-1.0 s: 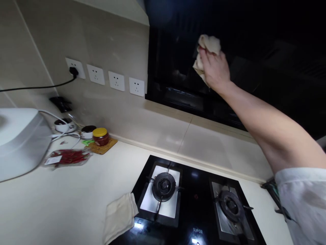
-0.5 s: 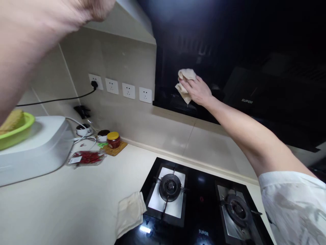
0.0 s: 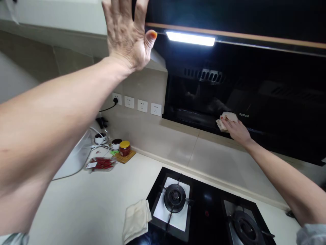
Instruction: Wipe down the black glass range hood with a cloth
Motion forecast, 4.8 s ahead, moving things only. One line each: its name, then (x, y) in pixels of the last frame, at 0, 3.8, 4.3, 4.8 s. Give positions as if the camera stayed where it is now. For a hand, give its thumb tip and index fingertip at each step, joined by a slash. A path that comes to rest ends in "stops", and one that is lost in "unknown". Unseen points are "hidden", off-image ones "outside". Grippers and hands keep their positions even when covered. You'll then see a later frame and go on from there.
beige cleaning cloth: (226, 120) hidden (202, 57) outside
right hand: (229, 127)/(220, 120) (273, 88)/(297, 54) (274, 93)/(292, 59) (293, 86)/(290, 59)

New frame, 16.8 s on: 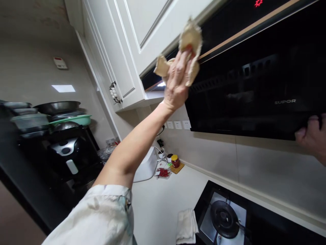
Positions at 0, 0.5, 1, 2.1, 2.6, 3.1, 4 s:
beige cleaning cloth: (184, 53) (141, 89) hidden (218, 88) hidden hidden hidden
left hand: (185, 86)/(185, 72) (153, 95)/(147, 87) unknown
right hand: (298, 130)/(312, 117) (299, 130)/(314, 116) (298, 131)/(312, 116) (306, 130)/(322, 114) (311, 129)/outside (318, 132)/outside (307, 128)/outside

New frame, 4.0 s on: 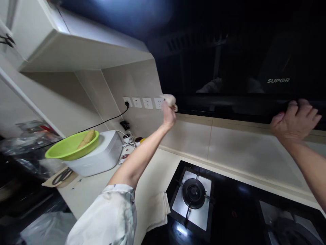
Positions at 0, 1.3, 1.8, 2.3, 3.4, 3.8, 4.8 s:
beige cleaning cloth: hidden hidden hidden (156, 69) (166, 64) (165, 63) (323, 62)

